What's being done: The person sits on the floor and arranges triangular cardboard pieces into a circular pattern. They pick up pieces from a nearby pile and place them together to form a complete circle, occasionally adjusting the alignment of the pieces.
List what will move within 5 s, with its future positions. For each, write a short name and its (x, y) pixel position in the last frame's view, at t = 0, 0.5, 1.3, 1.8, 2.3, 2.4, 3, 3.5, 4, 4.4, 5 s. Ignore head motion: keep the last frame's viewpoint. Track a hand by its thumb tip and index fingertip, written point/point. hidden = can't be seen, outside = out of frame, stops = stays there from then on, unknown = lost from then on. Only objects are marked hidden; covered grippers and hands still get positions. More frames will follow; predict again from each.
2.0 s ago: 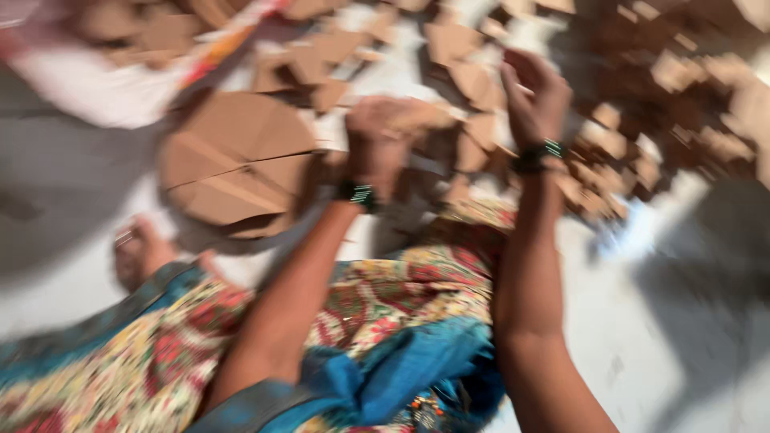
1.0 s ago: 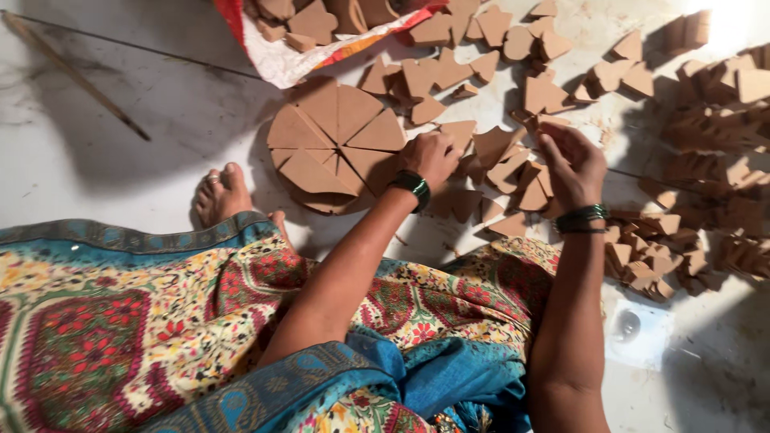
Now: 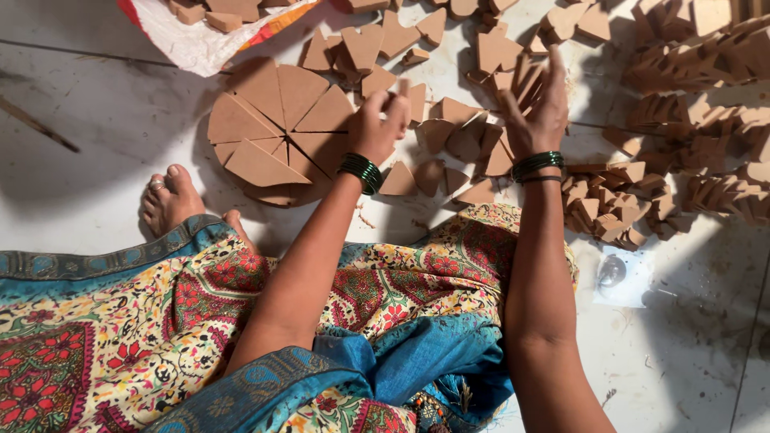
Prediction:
rounded cardboard wedge: (398, 180) (398, 180) (398, 180) (398, 180) (413, 195) (419, 198) (394, 131) (400, 116) (392, 121) (414, 131) (405, 130)
thick cardboard triangle: hidden hidden hidden (438, 135) (424, 139) (427, 133) (446, 99) (437, 108) (541, 73) (466, 100) (466, 107)
lobed teardrop cardboard piece: hidden (470, 133) (518, 62) (459, 54) stops
small cardboard triangle: (414, 102) (437, 64) (437, 64) hidden hidden hidden hidden hidden hidden hidden hidden
left hand: (404, 94)/(404, 94) (424, 119)/(423, 78) (405, 122)/(405, 85) (397, 119)/(403, 96) (405, 200)/(406, 177) (411, 206)/(404, 189) (378, 121)/(408, 123) (393, 106)/(406, 119) (373, 106)/(391, 113) (393, 117)/(400, 112) (419, 130)/(410, 126)
right hand: (501, 92)/(556, 46) (457, 154)/(481, 104) (556, 79)/(534, 65) (434, 143)/(446, 115) (425, 139)/(434, 118) (425, 142)/(429, 115) (453, 105)/(453, 88) (454, 105)/(449, 89) (560, 76)/(550, 62) (475, 109)/(484, 62) (457, 119)/(469, 82)

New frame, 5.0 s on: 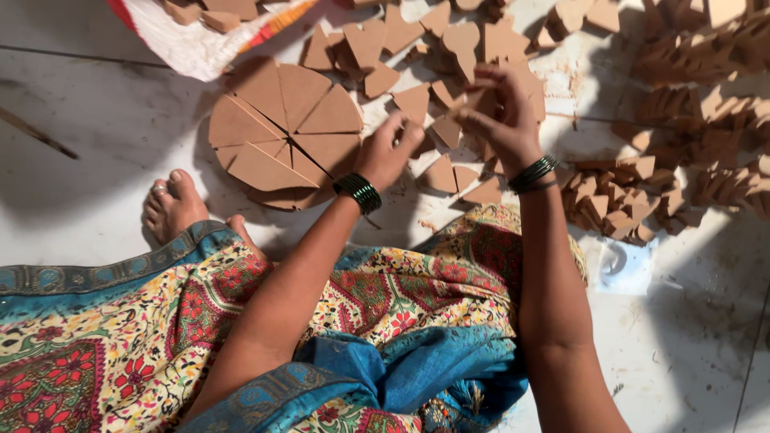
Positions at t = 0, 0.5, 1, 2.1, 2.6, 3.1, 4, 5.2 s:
rounded cardboard wedge: (410, 130) (379, 42) hidden hidden hidden hidden hidden hidden
left hand: (424, 128)/(414, 123) (392, 66)/(392, 54) outside unknown
right hand: (463, 117)/(475, 78) (469, 108)/(472, 91) (470, 100)/(471, 86) (546, 61)/(547, 52) (554, 75)/(555, 63) (557, 67)/(558, 55) (544, 59)/(544, 44) (525, 72)/(523, 57)

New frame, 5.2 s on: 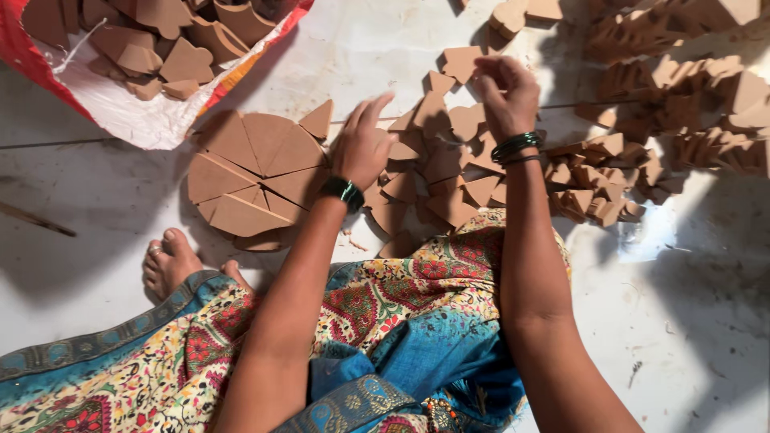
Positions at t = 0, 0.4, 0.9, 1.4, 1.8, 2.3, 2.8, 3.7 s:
pointed cardboard cutout: hidden (396, 144) (353, 106) (355, 102) (360, 110) (365, 110) (358, 110) (359, 121)
kite-shaped cardboard cutout: hidden (438, 112) (446, 78) (394, 96) (405, 84) (389, 103) (426, 83) (414, 95)
left hand: (394, 139)/(392, 94) (396, 176)/(385, 132) (350, 109)/(363, 98) (354, 115)/(364, 101) (360, 122)/(362, 97) (358, 119)/(359, 105) (340, 117)/(359, 100) (351, 118)/(358, 87)
right hand: (480, 73)/(476, 60) (420, 136)/(417, 99) (453, 71)/(433, 55) (404, 111)/(389, 81) (427, 92)/(415, 68) (409, 107)/(396, 84) (454, 81)/(429, 70) (413, 110)/(416, 82)

